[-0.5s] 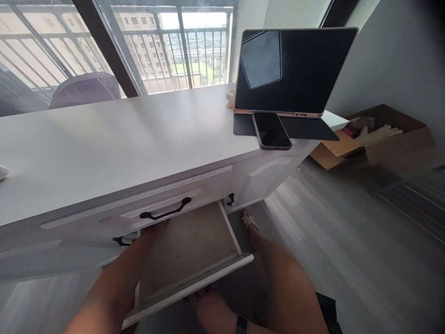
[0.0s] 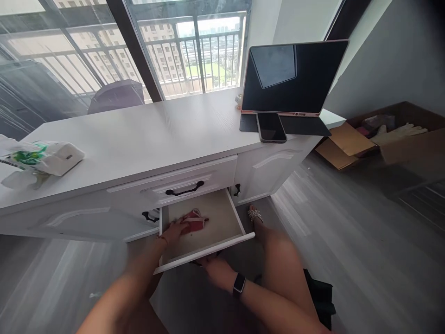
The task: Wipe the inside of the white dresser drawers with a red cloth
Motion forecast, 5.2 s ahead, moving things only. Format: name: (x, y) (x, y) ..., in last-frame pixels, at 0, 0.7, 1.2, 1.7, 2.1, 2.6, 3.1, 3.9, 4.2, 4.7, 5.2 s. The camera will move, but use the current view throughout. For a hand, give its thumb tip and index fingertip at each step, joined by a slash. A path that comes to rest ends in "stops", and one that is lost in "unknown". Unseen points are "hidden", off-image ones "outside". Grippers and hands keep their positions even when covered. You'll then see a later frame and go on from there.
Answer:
red patterned cloth: hidden (188, 251) (126, 317) (204, 262) (241, 254) (205, 265) (158, 279) (176, 274) (163, 288) hidden hidden
white middle drawer with black handle: (206, 254) (200, 271) (200, 269) (201, 272) (203, 270) (202, 268) (203, 267) (200, 263) (198, 253) (192, 215) (188, 207)
right hand: (209, 271)/(198, 261) (237, 244)/(233, 236) (245, 234)/(242, 232) (247, 235)/(243, 238) (249, 231)/(248, 240) (245, 232)/(245, 238) (244, 232)/(243, 236) (234, 247)/(232, 246) (219, 245)/(215, 244) (209, 215)/(207, 210) (202, 215)/(201, 204)

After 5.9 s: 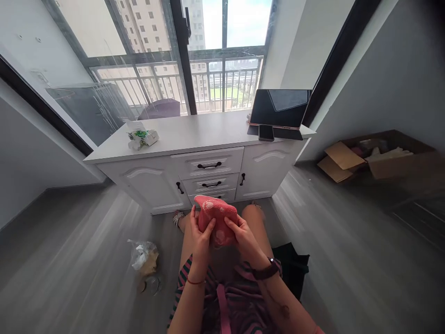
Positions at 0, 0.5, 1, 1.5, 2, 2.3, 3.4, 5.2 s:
red patterned cloth: (217, 218) (228, 227) (229, 222) (226, 218) (240, 219) (226, 228) (202, 223) (200, 203)
white top drawer with black handle: (209, 163) (209, 163) (209, 163) (209, 163) (209, 163) (209, 163) (209, 163) (210, 194)
left hand: (212, 219)/(195, 206) (215, 222)/(225, 219) (221, 231)/(209, 212) (220, 235)/(223, 225) (219, 243)/(215, 230) (214, 236)/(210, 225) (200, 222)/(187, 218) (189, 210)/(197, 205)
right hand: (226, 219)/(222, 213) (231, 221)/(226, 213) (241, 215)/(237, 207) (241, 216)/(238, 206) (239, 217)/(235, 208) (232, 220)/(225, 213) (211, 224)/(211, 216) (219, 205)/(214, 198)

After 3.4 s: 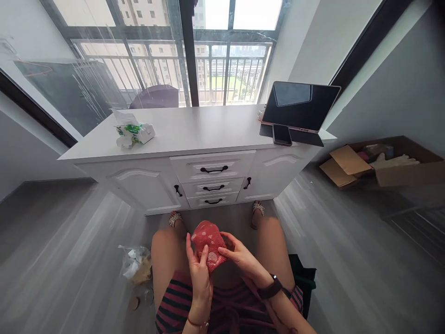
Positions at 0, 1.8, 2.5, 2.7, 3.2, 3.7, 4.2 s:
red patterned cloth: (208, 245) (213, 235) (243, 185) (242, 187) (233, 171) (226, 159) (219, 182)
white top drawer with black handle: (213, 167) (218, 204) (221, 204) (221, 205) (216, 214) (219, 207) (220, 206)
left hand: (205, 243)/(189, 235) (199, 250)/(207, 236) (232, 195)/(237, 192) (233, 196)/(241, 188) unknown
right hand: (219, 249)/(218, 234) (228, 220)/(221, 212) (229, 219)/(223, 211) (228, 220)/(222, 212) (222, 229)/(217, 219) (231, 223)/(224, 213) (230, 221)/(223, 212)

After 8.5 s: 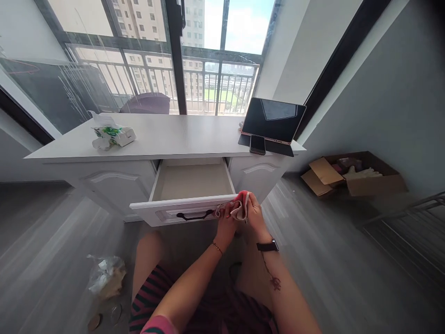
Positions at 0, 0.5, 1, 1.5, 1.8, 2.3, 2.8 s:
red patterned cloth: (236, 206) (200, 221) (164, 215) (213, 210) (199, 212) (142, 224) (126, 256)
white top drawer with black handle: (191, 211) (190, 210) (190, 211) (191, 210) (189, 210) (193, 206) (192, 188)
left hand: (233, 218)/(241, 207) (188, 229)/(206, 221) (151, 225)/(171, 214) (211, 220)/(229, 210) (190, 221)/(210, 210) (134, 238)/(143, 220) (123, 266)/(125, 254)
right hand: (246, 197)/(240, 195) (242, 198)/(239, 196) (242, 198)/(239, 196) (243, 197)/(240, 194) (242, 198)/(239, 195) (207, 217)/(205, 208) (192, 196)/(190, 192)

